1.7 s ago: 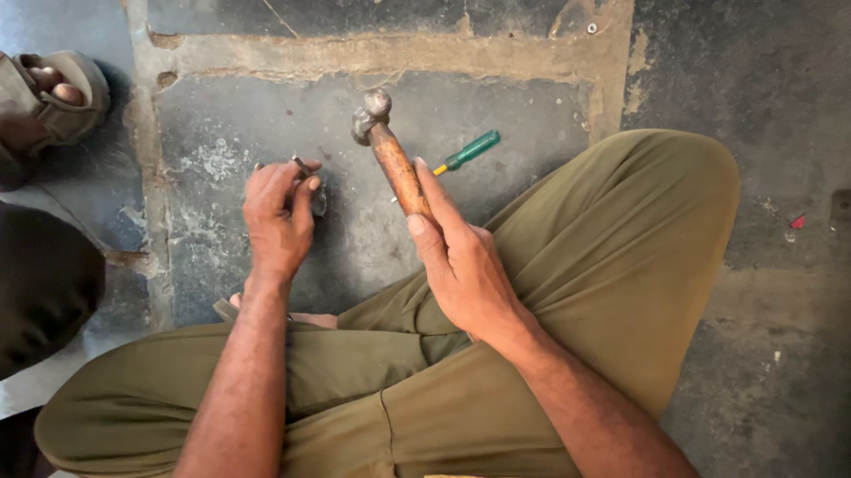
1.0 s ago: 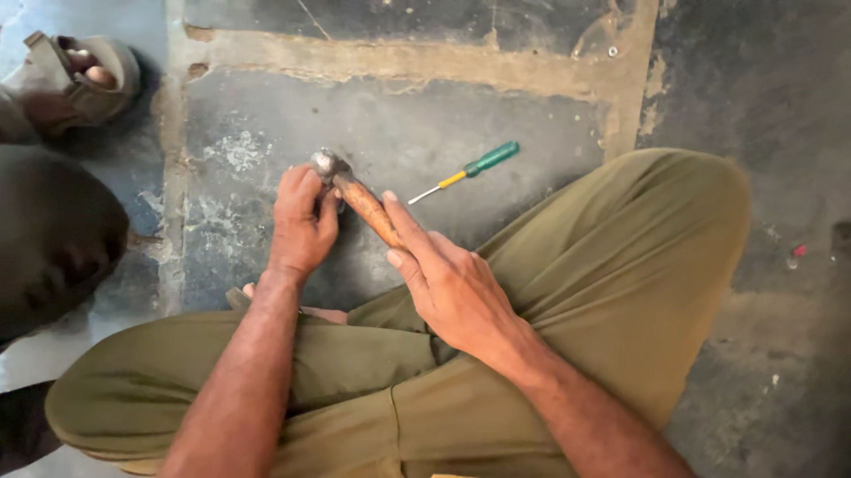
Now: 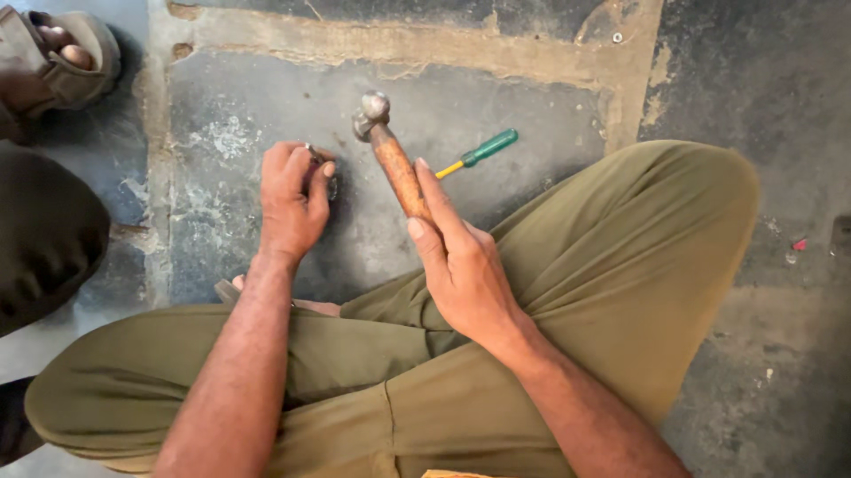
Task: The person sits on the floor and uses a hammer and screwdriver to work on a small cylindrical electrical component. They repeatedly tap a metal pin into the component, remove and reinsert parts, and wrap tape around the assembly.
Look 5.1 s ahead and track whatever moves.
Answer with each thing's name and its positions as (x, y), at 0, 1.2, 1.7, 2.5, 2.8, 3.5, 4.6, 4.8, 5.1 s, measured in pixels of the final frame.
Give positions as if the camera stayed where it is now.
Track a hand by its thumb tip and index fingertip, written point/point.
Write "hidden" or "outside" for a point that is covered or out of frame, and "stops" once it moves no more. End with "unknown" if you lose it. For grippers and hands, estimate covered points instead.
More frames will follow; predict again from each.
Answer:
ball-peen hammer with wooden handle: (402, 177) (422, 169) (408, 170) (356, 199) (356, 201) (381, 185) (385, 163) (382, 84) (434, 74)
thin metal pin: (312, 150) (310, 158) (316, 167) (318, 174) (318, 175) (319, 178) (304, 153) (268, 125) (279, 100)
red cylindrical component: (327, 183) (323, 193) (325, 194) (323, 195) hidden hidden hidden hidden (275, 181)
left hand: (324, 167)/(323, 162) (323, 172)/(325, 168) (327, 176)/(329, 168) (327, 180)/(322, 170) (329, 186)/(329, 179) (331, 190)/(333, 180) (307, 169)/(309, 164) (287, 142)/(288, 140) (291, 135)/(288, 141)
right hand: (415, 223)/(427, 160) (428, 202)/(439, 151) (417, 210)/(426, 154) (382, 250)/(378, 181) (378, 247)/(375, 182) (400, 230)/(405, 171) (391, 202)/(391, 136) (393, 142)/(395, 64) (437, 102)/(426, 28)

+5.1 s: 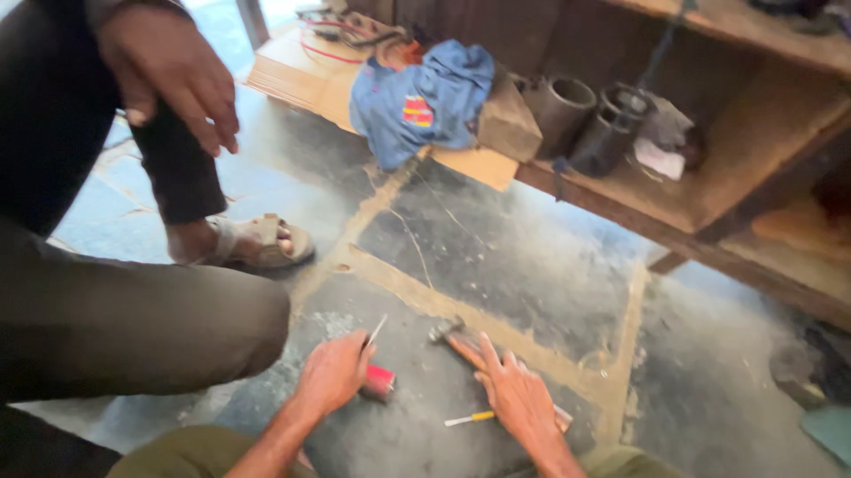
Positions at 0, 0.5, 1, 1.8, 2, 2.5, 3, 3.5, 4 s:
ball-peen hammer with wooden handle: (476, 360) (475, 384) (468, 385) (468, 385) (468, 385) (468, 385) (468, 385) (455, 388) (463, 387)
green and yellow screwdriver: (484, 416) (484, 416) (464, 422) (447, 411) (449, 415) (453, 416) (471, 423) (494, 437) (494, 437)
thin metal pin: (375, 332) (353, 363) (326, 401) (326, 401) (326, 401) (326, 401) (326, 401) (332, 397) (383, 351)
red cylindrical component: (378, 381) (378, 381) (401, 371) (407, 366) (406, 367) (406, 375) (395, 392) (388, 396) (388, 396)
left hand: (366, 356)/(358, 358) (354, 437)/(371, 373) (405, 405)/(406, 357) (422, 396)/(412, 343) (422, 395)/(412, 345) (409, 403)/(414, 354) (404, 424)/(406, 373) (319, 411)/(303, 390) (360, 372)/(365, 358)
right hand: (478, 379)/(486, 335) (479, 404)/(490, 379) (473, 425)/(471, 417) (450, 433)/(454, 422) (455, 437)/(459, 427) (456, 439)/(460, 426) (462, 439)/(465, 428) (460, 411)/(471, 388) (464, 402)/(476, 377)

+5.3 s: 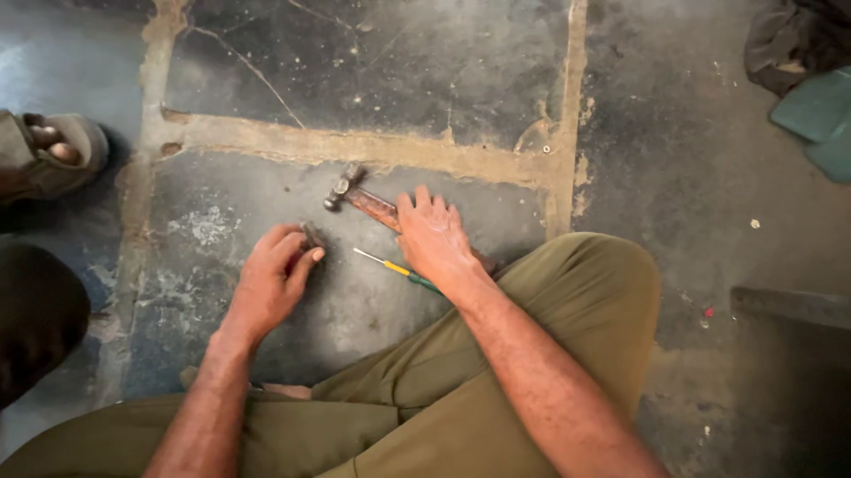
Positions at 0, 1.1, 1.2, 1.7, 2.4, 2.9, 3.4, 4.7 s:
ball-peen hammer with wooden handle: (390, 215) (365, 258) (365, 257) (352, 270) (351, 261) (340, 263) (358, 242) (330, 263)
thin metal pin: (307, 235) (302, 243) (303, 245) (305, 246) (302, 243) (301, 243) (295, 237) (290, 242)
left hand: (318, 252)/(307, 247) (312, 254)/(307, 248) (312, 257)/(310, 250) (313, 254)/(309, 252) (309, 252)/(308, 242) (309, 252)/(305, 242) (305, 246)/(305, 241) (301, 246)/(297, 234)
right hand: (403, 242)/(407, 212) (354, 289)/(364, 226) (361, 293)/(368, 236) (348, 303)/(351, 241) (351, 301)/(352, 236) (328, 303)/(330, 238) (355, 283)/(357, 219) (327, 299)/(320, 237)

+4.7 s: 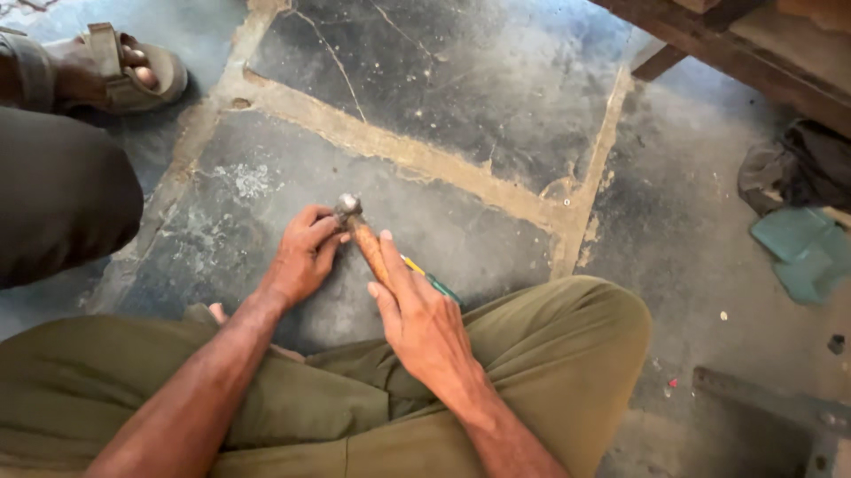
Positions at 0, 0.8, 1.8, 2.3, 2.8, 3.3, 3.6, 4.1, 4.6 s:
ball-peen hammer with wooden handle: (374, 256) (397, 246) (378, 251) (402, 246) (406, 244) (419, 244) (409, 255) (380, 269) (421, 248)
left hand: (343, 234)/(342, 223) (344, 237)/(342, 226) (342, 239)/(341, 231) (344, 242)/(341, 236) (346, 251)/(343, 246) (347, 251)/(342, 245) (350, 252)/(346, 243) stops
right hand: (374, 285)/(389, 228) (392, 278)/(413, 221) (377, 286)/(392, 228) (398, 281)/(418, 223) (394, 275)/(424, 215) (415, 278)/(438, 223) (406, 286)/(426, 227) (384, 302)/(393, 245) (414, 278)/(434, 225)

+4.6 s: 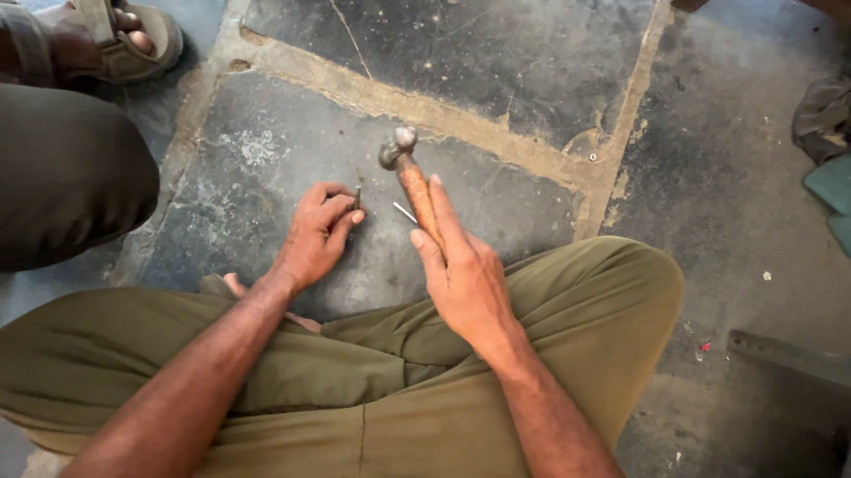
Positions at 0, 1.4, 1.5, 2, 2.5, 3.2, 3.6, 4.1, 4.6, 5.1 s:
ball-peen hammer with wooden handle: (423, 204) (448, 207) (447, 206) (450, 210) (449, 208) (454, 206) (447, 204) (417, 220) (422, 218) (448, 210)
thin metal pin: (358, 198) (346, 200) (356, 204) (333, 189) (355, 195) (353, 198) (369, 206) (362, 204) (363, 197) (349, 188)
red cylindrical component: hidden (346, 232) (348, 233) (349, 220) (351, 220) hidden hidden hidden hidden (349, 215)
left hand: (357, 215)/(354, 206) (356, 214)/(355, 206) (360, 218)/(359, 209) (348, 196)/(352, 194) (363, 209)/(362, 200) (362, 212)/(360, 200) (365, 215)/(372, 205) (363, 212)/(366, 201) (363, 208)/(362, 197) (356, 196)/(362, 188)
right hand: (416, 237)/(437, 179) (429, 220)/(453, 173) (426, 221)/(451, 174) (433, 220)/(455, 175) (428, 222)/(451, 175) (432, 222)/(455, 176) (429, 228)/(454, 176) (403, 257)/(418, 195) (412, 258)/(431, 197) (429, 243)/(455, 184)

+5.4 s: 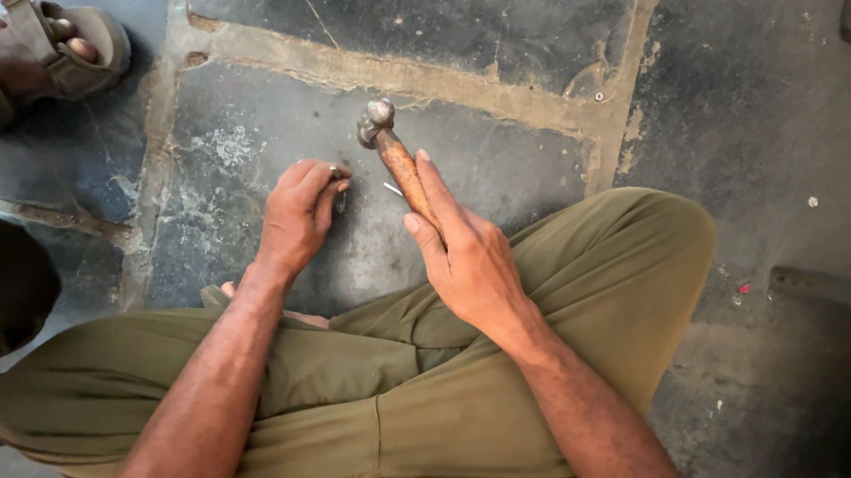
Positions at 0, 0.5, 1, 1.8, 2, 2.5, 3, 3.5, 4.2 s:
ball-peen hammer with wooden handle: (408, 182) (374, 195) (400, 182) (397, 187) (383, 199) (433, 131) (416, 133) (400, 138) (400, 138)
thin metal pin: (334, 171) (334, 165) (334, 160) (347, 173) (313, 172) (238, 170) (262, 156) stops
red cylindrical component: (339, 199) (342, 193) (345, 186) (346, 193) (340, 194) (324, 196) (331, 188) (312, 157) (310, 150)
left hand: (342, 184)/(343, 173) (339, 181)/(337, 171) (343, 173)/(342, 164) (347, 178)/(348, 165) (349, 184)/(350, 168) (250, 156)/(248, 153) (346, 217)/(324, 167) (335, 177)/(283, 120) (333, 161)/(266, 117)
right hand: (411, 218)/(427, 151) (384, 240)/(390, 170) (405, 228)/(418, 158) (402, 235)/(417, 166) (388, 237)/(393, 169) (436, 162)/(443, 107) (427, 170)/(430, 118) (403, 206)/(414, 179) (402, 210)/(414, 196)

